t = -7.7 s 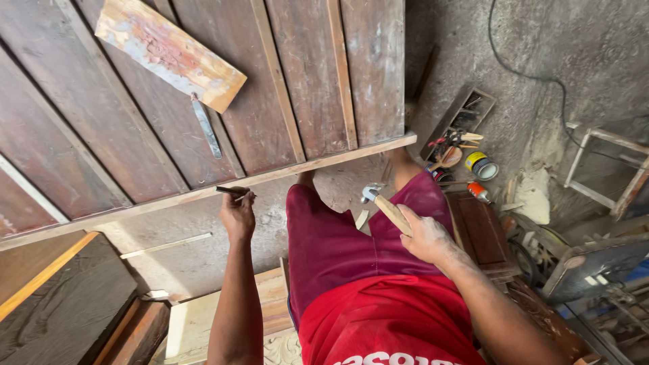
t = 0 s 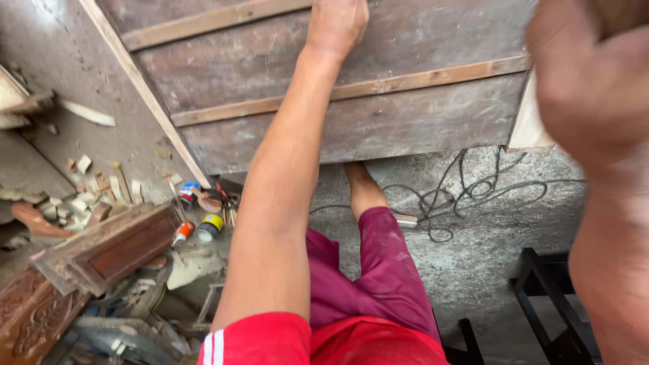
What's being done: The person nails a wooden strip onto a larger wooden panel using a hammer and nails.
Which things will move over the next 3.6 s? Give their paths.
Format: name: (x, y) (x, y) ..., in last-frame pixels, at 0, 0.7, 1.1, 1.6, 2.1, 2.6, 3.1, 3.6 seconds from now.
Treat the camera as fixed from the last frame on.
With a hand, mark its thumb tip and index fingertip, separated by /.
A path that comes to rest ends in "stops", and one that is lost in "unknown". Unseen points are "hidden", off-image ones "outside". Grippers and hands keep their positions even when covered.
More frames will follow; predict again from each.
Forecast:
claw hammer with wooden handle: (615, 16) (569, 37) (505, 79) (421, 264) (502, 240) outside (497, 159) (440, 156)
dark metal nail punch: hidden hidden outside (272, 88) (326, 121) (343, 105) (368, 100) (375, 96)
left hand: (359, 8)/(357, 10) outside outside (298, 94)/(294, 93) (348, 129)/(346, 125) (363, 99)/(359, 95) (379, 98)/(373, 96) (379, 99)/(371, 89)
right hand: (542, 33)/(543, 6) (534, 80)/outside (487, 117)/(556, 35) (422, 287)/(439, 248) (500, 273)/(512, 222) (632, 246)/(647, 221) (493, 186)/(507, 130) (462, 184)/(445, 135)

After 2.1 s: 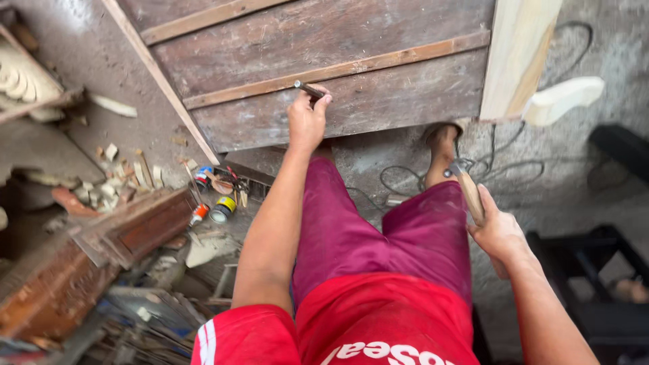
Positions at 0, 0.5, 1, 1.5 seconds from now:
claw hammer with wooden handle: (472, 199) (612, 183) (444, 115) (386, 109)
dark metal nail punch: (310, 90) (325, 76) (346, 70) (354, 67)
left hand: (330, 98)/(328, 94) (342, 69)/(339, 66) (355, 69)/(351, 67) (357, 70)/(350, 61)
right hand: (468, 228)/(481, 183) (594, 205)/(609, 181) (445, 141)/(447, 88) (408, 134)/(382, 88)

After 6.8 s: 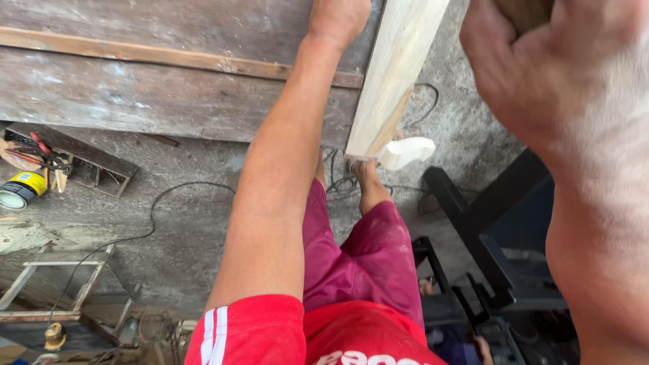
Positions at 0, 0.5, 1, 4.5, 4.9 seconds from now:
claw hammer with wooden handle: (525, 13) (511, 41) (475, 28) outside outside
right hand: (501, 32)/(514, 10) (486, 48)/(498, 15) (500, 61)/(496, 3) outside outside

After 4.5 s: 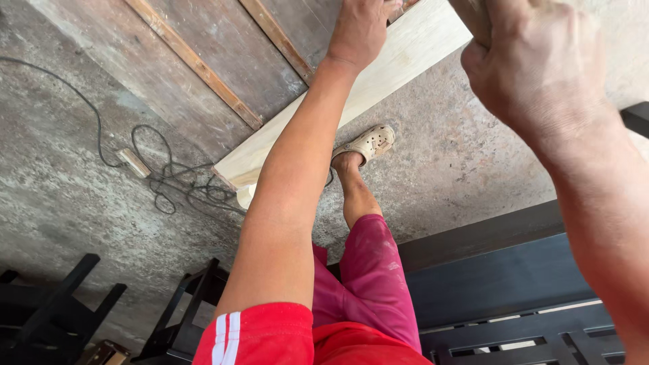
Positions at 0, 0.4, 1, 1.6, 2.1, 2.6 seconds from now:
claw hammer with wooden handle: (472, 18) (491, 16) (433, 240) (417, 202) outside outside
dark metal nail punch: hidden hidden (320, 189) (263, 211) (391, 196) (348, 122)
left hand: (395, 6)/outside outside (333, 195)/(330, 192) (276, 219)/(270, 217) (404, 195)/(403, 194) (381, 122)/(380, 125)
right hand: (521, 20)/(515, 1) (525, 54)/outside (441, 263)/(448, 228) (411, 229)/(430, 180) outside outside

